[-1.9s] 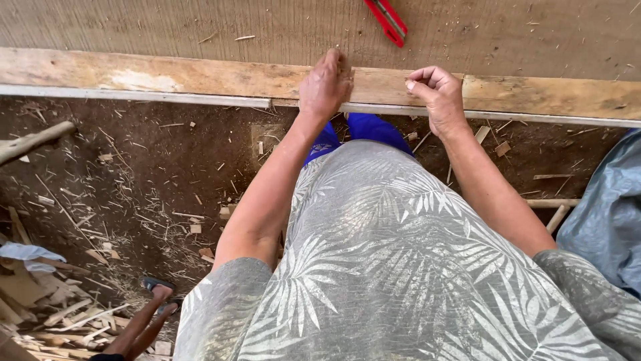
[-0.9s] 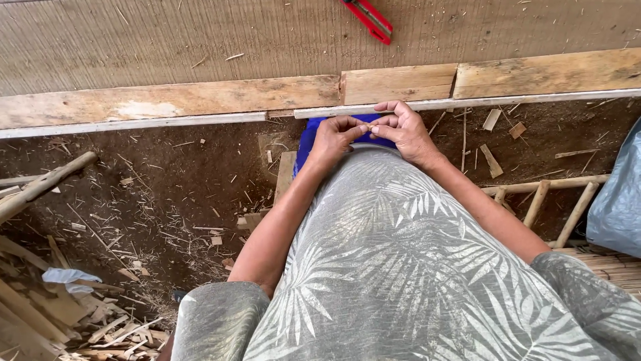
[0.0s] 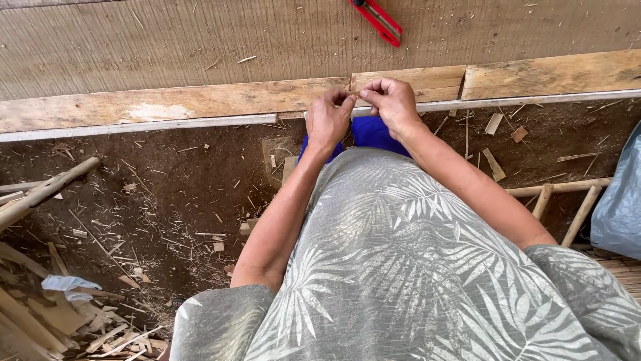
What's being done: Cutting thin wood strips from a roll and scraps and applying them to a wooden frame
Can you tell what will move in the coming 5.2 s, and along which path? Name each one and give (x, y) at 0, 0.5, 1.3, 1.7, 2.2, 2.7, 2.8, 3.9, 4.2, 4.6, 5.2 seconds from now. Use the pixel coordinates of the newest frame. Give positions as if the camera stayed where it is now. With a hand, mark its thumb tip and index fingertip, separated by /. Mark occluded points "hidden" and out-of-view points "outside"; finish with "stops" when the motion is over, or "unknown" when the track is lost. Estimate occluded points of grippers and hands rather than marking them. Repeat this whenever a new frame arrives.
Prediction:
left hand: (353, 97)/(353, 98) (340, 91)/(336, 87) (345, 86)/(335, 88) (347, 85)/(335, 89) (344, 87)/(333, 91) (348, 87)/(331, 86) (347, 86)/(331, 87) (349, 93)/(337, 82) (347, 95)/(339, 85) (403, 99)/(413, 71) (399, 102)/(404, 75)
right hand: (360, 90)/(363, 86) (355, 85)/(356, 85) (351, 87)/(354, 85) (353, 87)/(367, 80) (352, 115)/(351, 91) (373, 116)/(372, 87) (371, 123)/(374, 95) (459, 94)/(461, 94) (459, 95)/(464, 96) (464, 88)/(466, 95) (466, 89)/(466, 94)

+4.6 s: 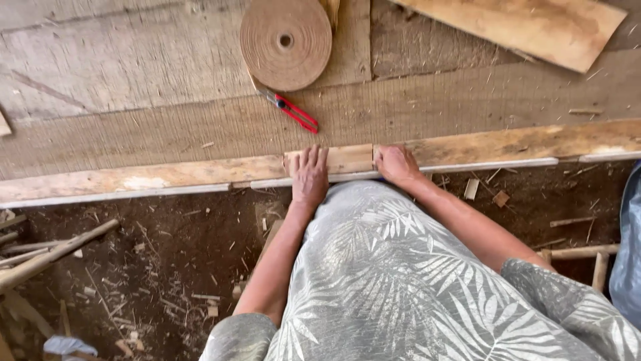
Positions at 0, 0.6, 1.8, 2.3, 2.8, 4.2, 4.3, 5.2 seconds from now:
red utility knife: (292, 111) (292, 111) (292, 111) (288, 113) (297, 109) (159, 125) (160, 124) (241, 89)
right hand: (376, 160)/(381, 165) (377, 160)/(379, 164) (306, 146)/(310, 138) (300, 137)/(303, 119) (306, 127)/(315, 127) (173, 140)/(176, 134) (174, 140)/(177, 133) (242, 95)/(242, 97)

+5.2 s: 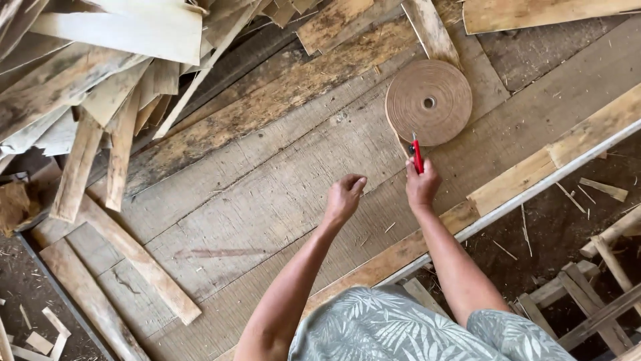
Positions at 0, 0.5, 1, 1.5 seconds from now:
red utility knife: (417, 154) (411, 146) (391, 154) (386, 132)
left hand: (364, 179)/(365, 178) (380, 141)/(381, 139) (387, 141)/(388, 141) (368, 131)/(369, 135)
right hand: (410, 162)/(413, 163) (401, 157)/(409, 157) (388, 159)/(391, 159) (379, 144)/(385, 145)

